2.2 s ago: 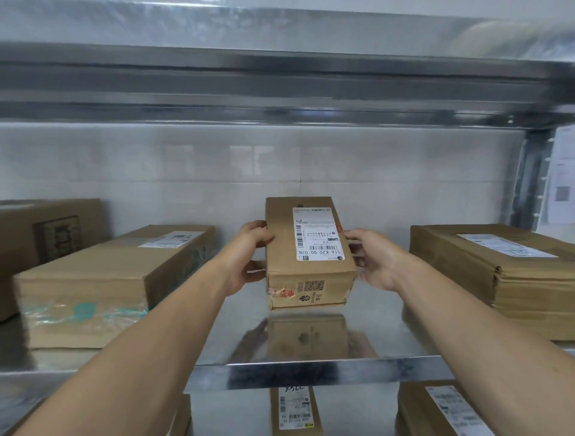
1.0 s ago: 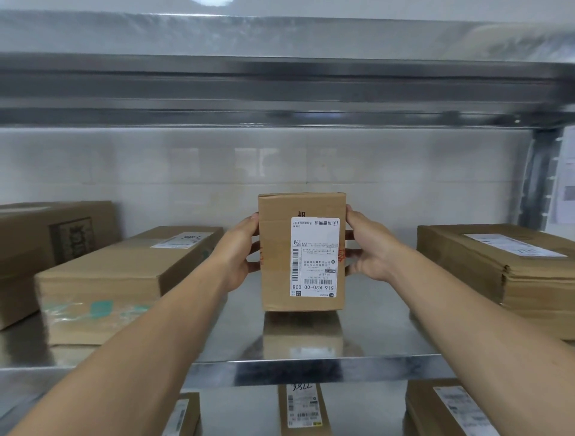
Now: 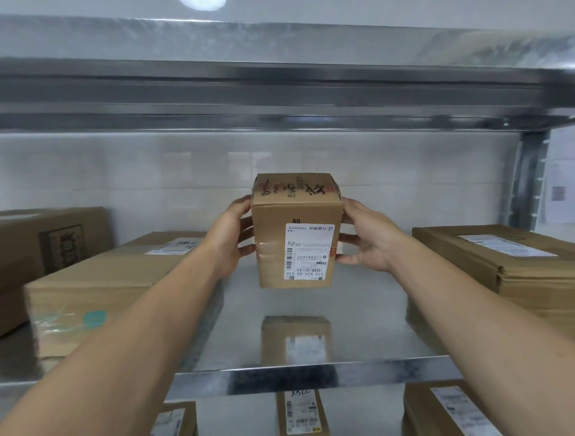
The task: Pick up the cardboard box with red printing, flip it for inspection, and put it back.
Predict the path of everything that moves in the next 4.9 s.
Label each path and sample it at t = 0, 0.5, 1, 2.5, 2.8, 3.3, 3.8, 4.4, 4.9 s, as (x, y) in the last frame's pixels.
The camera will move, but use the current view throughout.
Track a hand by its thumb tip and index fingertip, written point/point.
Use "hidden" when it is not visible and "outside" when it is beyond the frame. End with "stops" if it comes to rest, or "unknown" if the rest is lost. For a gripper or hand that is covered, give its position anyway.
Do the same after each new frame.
small cardboard box with red printing: (296, 230) (288, 231) (289, 238) (287, 229) (291, 227) (293, 233) (299, 233) (298, 233) (303, 244)
left hand: (251, 200)/(260, 199) (240, 205)/(247, 201) (248, 200)/(261, 217) (247, 213)/(251, 207) (249, 209)/(252, 207) (249, 219)/(255, 212) (249, 223)/(261, 227) (275, 212)/(270, 217) (265, 208)/(273, 208)
right hand: (337, 199)/(325, 205) (333, 198)/(321, 203) (323, 200)/(318, 216) (321, 221)/(317, 210) (323, 224)/(321, 210) (321, 234)/(324, 203) (333, 222)/(331, 200) (329, 219)/(322, 212) (322, 219)/(312, 220)

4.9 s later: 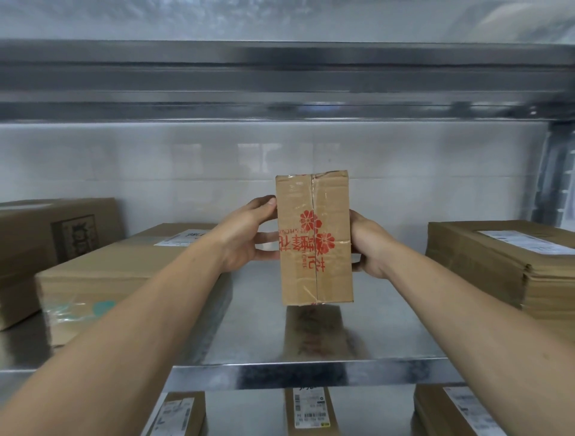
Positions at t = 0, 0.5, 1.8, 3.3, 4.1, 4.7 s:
small cardboard box with red printing: (314, 237) (314, 240) (302, 228) (315, 257) (321, 279) (323, 281)
left hand: (276, 200)/(284, 201) (275, 211)/(289, 216) (265, 223)/(275, 212) (286, 227)/(284, 240) (296, 240)/(292, 258) (299, 253)/(299, 265)
right hand: (334, 212)/(324, 213) (336, 223)/(320, 224) (340, 205)/(330, 201) (344, 218)/(330, 247) (337, 236)/(331, 258) (334, 255)/(337, 267)

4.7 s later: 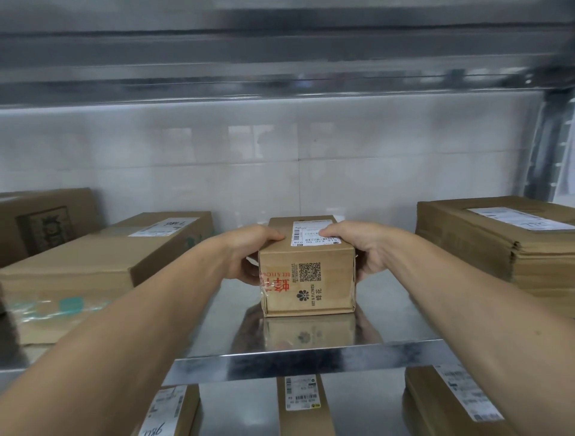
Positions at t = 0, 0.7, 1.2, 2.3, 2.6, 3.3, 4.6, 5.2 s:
small cardboard box with red printing: (307, 266) (308, 267) (306, 244) (298, 249) (297, 250) (296, 251) (304, 230) (302, 222)
left hand: (281, 238)/(282, 250) (282, 240)/(281, 253) (279, 229)/(281, 236) (263, 176)/(263, 213) (267, 191)/(260, 204) (265, 199)/(261, 206) (252, 232)/(257, 254) (253, 198)/(263, 231)
right hand: (318, 239)/(322, 251) (319, 240)/(320, 252) (319, 226)/(316, 233) (318, 173)/(318, 201) (309, 192)/(314, 209) (310, 201)/(315, 209) (349, 196)/(339, 206) (348, 176)/(334, 191)

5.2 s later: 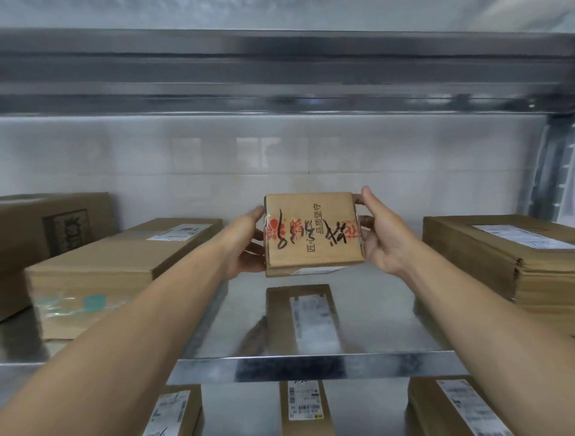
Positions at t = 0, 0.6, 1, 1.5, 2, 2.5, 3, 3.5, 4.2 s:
small cardboard box with red printing: (314, 233) (310, 269) (308, 280) (307, 281) (307, 278) (306, 262) (314, 273) stops
left hand: (266, 208)/(275, 240) (283, 228)/(281, 246) (292, 244)/(296, 252) (292, 249)/(292, 257) (292, 239)/(290, 255) (264, 234)/(278, 252) (286, 226)/(283, 244) (294, 226)/(288, 243) (289, 229)/(288, 247)
right hand: (358, 190)/(345, 204) (320, 229)/(316, 239) (315, 246)/(316, 252) (316, 249)/(319, 255) (318, 245)/(319, 249) (331, 240)/(328, 230) (331, 217)/(328, 241) (312, 228)/(314, 250) (312, 233)/(313, 251)

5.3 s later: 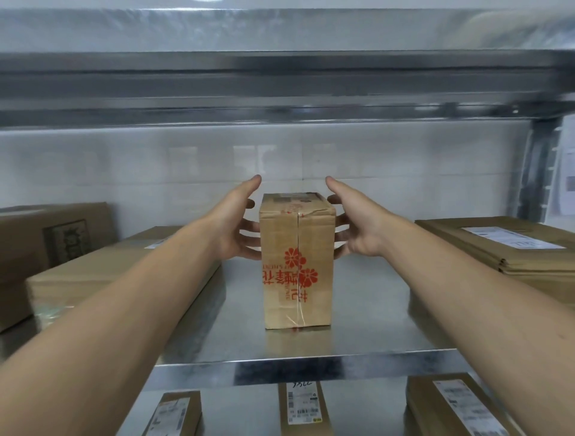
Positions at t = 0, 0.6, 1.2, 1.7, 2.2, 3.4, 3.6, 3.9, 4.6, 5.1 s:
small cardboard box with red printing: (297, 260) (298, 268) (297, 269) (295, 244) (295, 245) (297, 283) (298, 284) (301, 282) (310, 267) (309, 272)
left hand: (262, 180)/(262, 209) (279, 211)/(280, 221) (278, 212)/(276, 222) (275, 201)/(281, 212) (257, 183)/(274, 212) (279, 238)/(284, 250) (280, 240)/(284, 253) (279, 230)/(279, 251) (268, 256)/(276, 263) (266, 252)/(270, 260)
right hand: (325, 182)/(320, 205) (304, 215)/(315, 223) (304, 218)/(310, 224) (311, 187)/(307, 201) (331, 178)/(317, 203) (295, 239)/(295, 249) (296, 242)/(298, 251) (301, 236)/(299, 246) (341, 240)/(334, 227) (341, 241)/(333, 252)

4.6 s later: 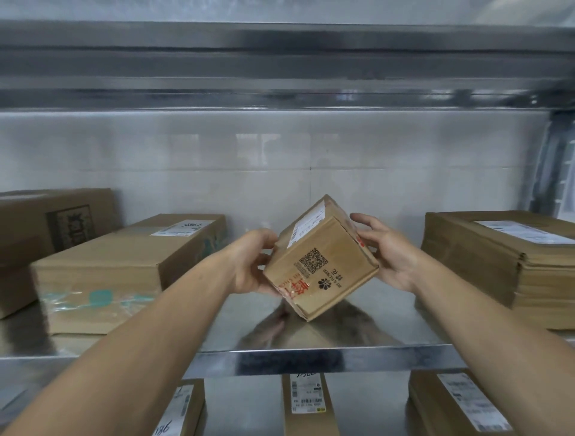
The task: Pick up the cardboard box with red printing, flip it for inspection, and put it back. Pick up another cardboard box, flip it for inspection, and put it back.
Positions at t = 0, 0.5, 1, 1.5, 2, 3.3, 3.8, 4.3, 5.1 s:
small cardboard box with red printing: (320, 258) (318, 263) (314, 269) stops
large creased brown cardboard box with white label: (509, 266) (509, 266) (509, 266) (509, 266) (509, 266) (509, 266) outside outside outside
left hand: (276, 246)/(284, 253) (274, 242)/(278, 250) (272, 243)/(278, 250) (273, 244)/(280, 250) (267, 210)/(265, 214) (469, 209)/(462, 211) (474, 226)/(466, 243) (470, 240)/(480, 256) (453, 228)/(464, 250)
right hand: (352, 231)/(345, 217) (352, 233)/(343, 243) (336, 233)/(326, 241) (338, 238)/(331, 245) (354, 219)/(352, 226) outside outside outside (570, 226)/(565, 244)

